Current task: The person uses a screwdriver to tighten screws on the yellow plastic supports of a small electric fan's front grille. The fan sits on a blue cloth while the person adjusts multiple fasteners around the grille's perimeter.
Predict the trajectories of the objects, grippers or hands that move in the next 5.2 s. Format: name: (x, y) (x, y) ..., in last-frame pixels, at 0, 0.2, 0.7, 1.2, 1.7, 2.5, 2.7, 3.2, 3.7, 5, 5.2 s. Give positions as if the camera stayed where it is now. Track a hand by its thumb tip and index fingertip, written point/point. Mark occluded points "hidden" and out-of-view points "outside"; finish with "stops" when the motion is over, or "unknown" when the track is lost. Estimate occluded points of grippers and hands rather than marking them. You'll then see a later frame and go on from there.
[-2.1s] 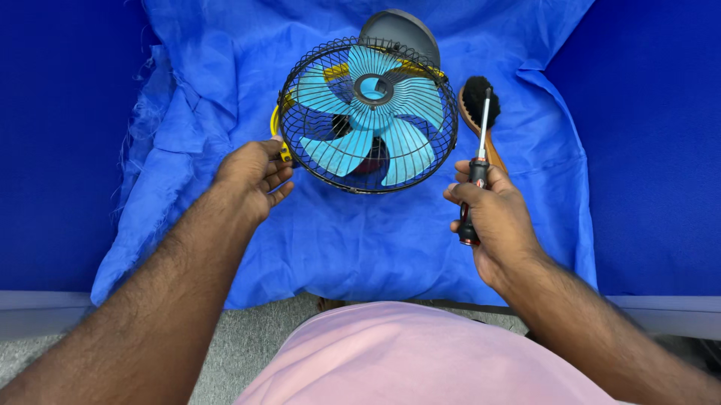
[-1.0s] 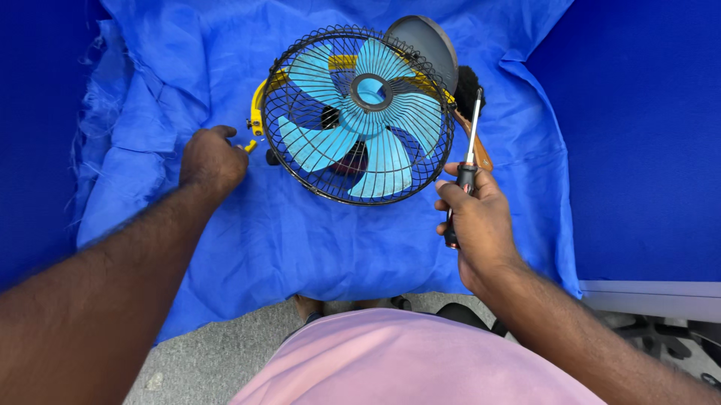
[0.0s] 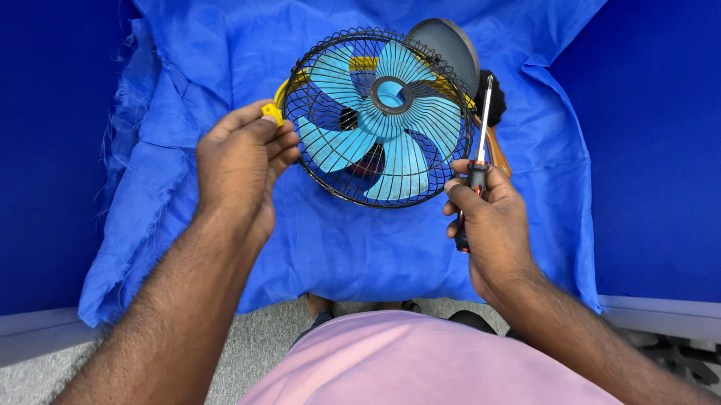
screwdriver with black and red handle: (479, 165) (483, 162) (508, 143) (510, 113) (500, 104) (485, 113) (491, 114) (492, 111) (489, 117) (488, 104) (487, 106)
small fan with blue blades and yellow supports: (379, 114) (379, 114) (379, 114) (379, 114) (370, 95) (367, 103) (368, 103) (367, 100) (368, 101) (363, 103) (362, 105)
small yellow plastic clip: (272, 113) (343, 121) (468, 136) (483, 103) (478, 96) hidden hidden hidden hidden hidden hidden
left hand: (267, 119)/(274, 107) (339, 124)/(342, 111) (473, 138)/(467, 133) (486, 104)/(476, 104) (468, 97)/(467, 78) (476, 96)/(458, 64) (477, 95)/(459, 63) (476, 92)/(456, 65) (474, 96)/(458, 66) (487, 112)/(456, 70) (483, 114)/(453, 75)
right hand: (449, 186)/(452, 172) (451, 182)/(454, 170) (485, 150)/(472, 152) (496, 109)/(483, 114) (484, 93)/(480, 103) (476, 101)/(468, 105) (471, 101)/(471, 110) (470, 106)/(474, 113) (472, 112)/(470, 120) (458, 124)/(458, 102) (457, 126)/(458, 105)

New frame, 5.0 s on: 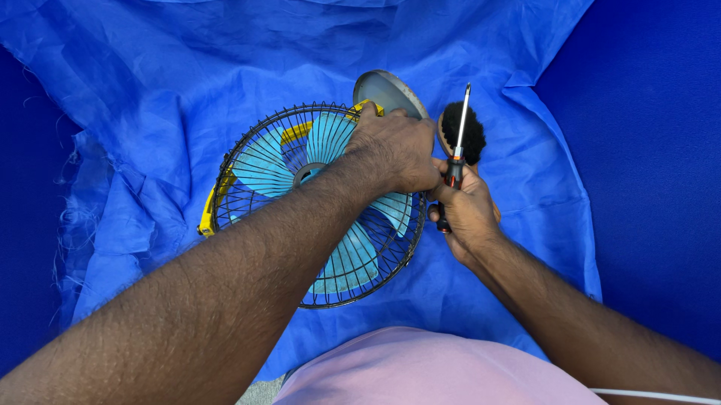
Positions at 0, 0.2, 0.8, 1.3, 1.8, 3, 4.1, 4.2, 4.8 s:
screwdriver with black and red handle: (455, 164) (455, 165) (462, 167) (530, 236) (526, 239) (519, 200) (523, 259) (529, 261) (506, 230)
small fan with blue blades and yellow supports: (320, 197) (321, 198) (331, 185) (347, 184) stops
small metal screw: hidden hidden hidden hidden (479, 221) hidden (458, 149) (462, 144) (451, 135)
left hand: (449, 183)/(414, 140) (446, 184)/(412, 144) (425, 162)/(420, 138) (498, 236)/(486, 236) (457, 272)/(446, 271) (486, 226)/(456, 218) (458, 150)/(463, 152) (461, 145)/(465, 145) (452, 132)/(457, 139)
right hand: (428, 188)/(425, 165) (428, 190)/(426, 167) (433, 182)/(435, 167) (507, 242)/(507, 239) (499, 248)/(502, 243) (487, 197)/(492, 204) (540, 282)/(521, 245) (544, 283)/(524, 255) (507, 243)/(508, 233)

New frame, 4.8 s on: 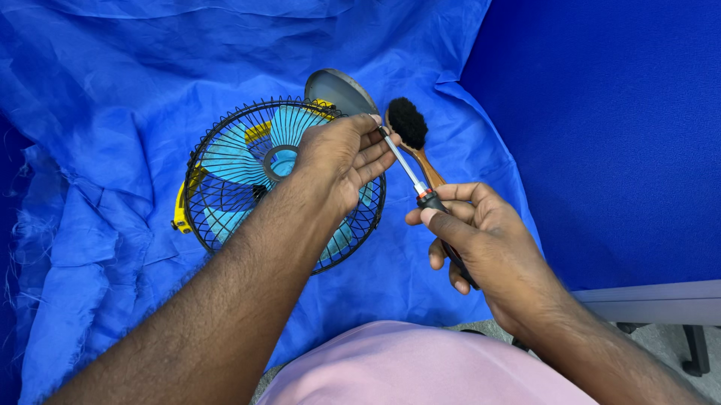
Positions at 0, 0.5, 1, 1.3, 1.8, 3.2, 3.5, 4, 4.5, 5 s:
screwdriver with black and red handle: (428, 200) (428, 199) (436, 197) (435, 201) (434, 197) (482, 218) (483, 219) (480, 216) (478, 201) (449, 187)
small fan with blue blades and yellow supports: (285, 180) (285, 180) (285, 180) (285, 180) (290, 178) (263, 186) stops
small metal screw: (380, 126) (385, 134) (392, 136) (388, 140) hidden hidden hidden (436, 157) (416, 161) (411, 181)
left hand: (373, 118)/(380, 125) (380, 130)/(392, 135) (386, 131)/(397, 135) (391, 135)/(387, 145) (395, 141)/(363, 144) (421, 210)/(408, 189) (397, 206)/(386, 192) (436, 156)/(440, 159) (411, 160)/(421, 167) (403, 181)/(406, 192)
right hand: (429, 210)/(432, 203) (431, 213)/(431, 203) (438, 210)/(439, 202) (436, 212)/(437, 206) (434, 212)/(434, 203) (473, 233)/(471, 228) (473, 233)/(470, 230) (473, 224)/(463, 223) (449, 201)/(451, 215) (415, 197)/(413, 194)

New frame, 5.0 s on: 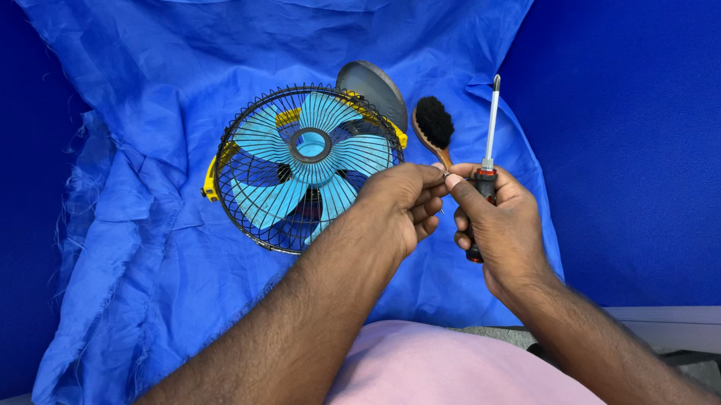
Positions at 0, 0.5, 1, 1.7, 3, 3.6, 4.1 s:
screwdriver with black and red handle: (486, 175) (455, 158) (440, 139) (435, 138) (434, 142) (441, 166) (442, 176)
small fan with blue blades and yellow supports: (309, 164) (309, 164) (309, 164) (307, 155) (309, 159) (312, 153) (314, 150)
small metal screw: (446, 172) (423, 161) hidden hidden hidden hidden (412, 132)
left hand: (440, 168)/(442, 179) (422, 152)/(418, 169) (398, 121)/(389, 128) (401, 134)/(386, 104) (415, 137)/(388, 103) (404, 137)/(397, 99) (404, 140)/(391, 100)
right hand: (452, 182)/(449, 179) (424, 163)/(426, 167) (412, 142)/(415, 149) (408, 142)/(411, 148) (408, 143)/(410, 151) (445, 174)/(445, 164) (445, 184)/(446, 176)

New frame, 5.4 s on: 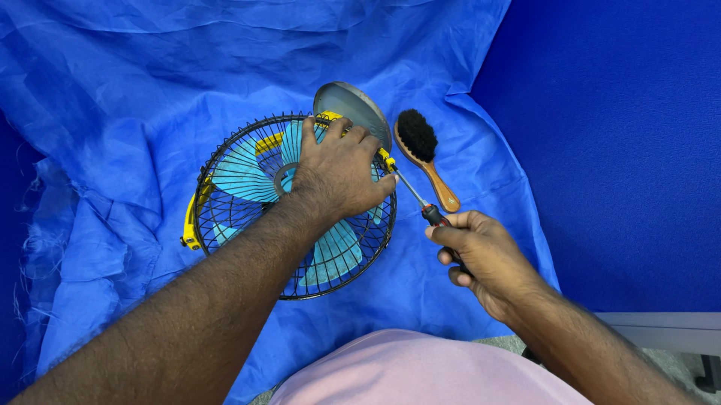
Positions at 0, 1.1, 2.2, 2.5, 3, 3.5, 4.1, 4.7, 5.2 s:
screwdriver with black and red handle: (430, 213) (429, 212) (426, 209) (426, 210) (427, 212) (426, 218) (424, 223) stops
small fan with blue blades and yellow supports: (295, 200) (296, 199) (294, 199) (294, 199) (290, 200) (288, 201) (282, 208) (282, 212) (285, 216)
left hand: (391, 182)/(372, 136) (391, 180)/(371, 135) (391, 179)/(370, 134) (390, 178)/(369, 133) (379, 157)/(377, 129) (368, 139)/(381, 145) (374, 148)/(371, 143) (381, 157)/(370, 152) (376, 159)/(368, 153)
right hand: (430, 228)/(437, 232) (441, 220)/(431, 239) (429, 222)/(436, 232) (443, 214)/(427, 235) (440, 222)/(434, 236) (432, 243)/(438, 237) (432, 245)/(436, 243) (441, 241)/(432, 258) (435, 236)/(429, 257)

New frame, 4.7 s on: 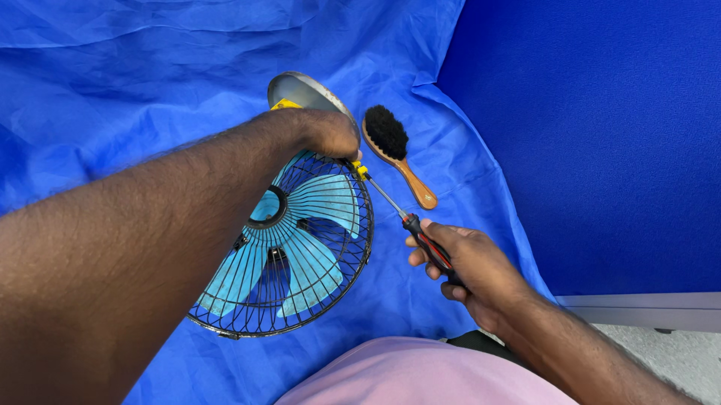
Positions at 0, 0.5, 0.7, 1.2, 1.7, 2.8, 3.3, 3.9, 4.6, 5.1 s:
small fan with blue blades and yellow supports: (266, 224) (269, 228) (271, 224) (271, 226) (271, 228) (272, 232) (271, 232) (271, 231) (268, 229) (266, 240)
left hand: (360, 161)/(349, 158) (355, 164)/(347, 159) (358, 160)/(346, 153) (356, 156)/(340, 155) (358, 157)/(343, 146) (361, 158)/(345, 149) (359, 159)/(343, 149) (363, 158)/(348, 149) (348, 155)/(332, 145) (353, 163)/(339, 160)
right hand: (426, 233)/(419, 251) (420, 229)/(417, 250) (414, 232)/(421, 242) (416, 228)/(423, 242) (416, 229)/(426, 241) (419, 233)/(428, 245) (418, 232)/(427, 245) (427, 234)/(426, 251) (424, 237)/(428, 230) (434, 235)/(434, 242)

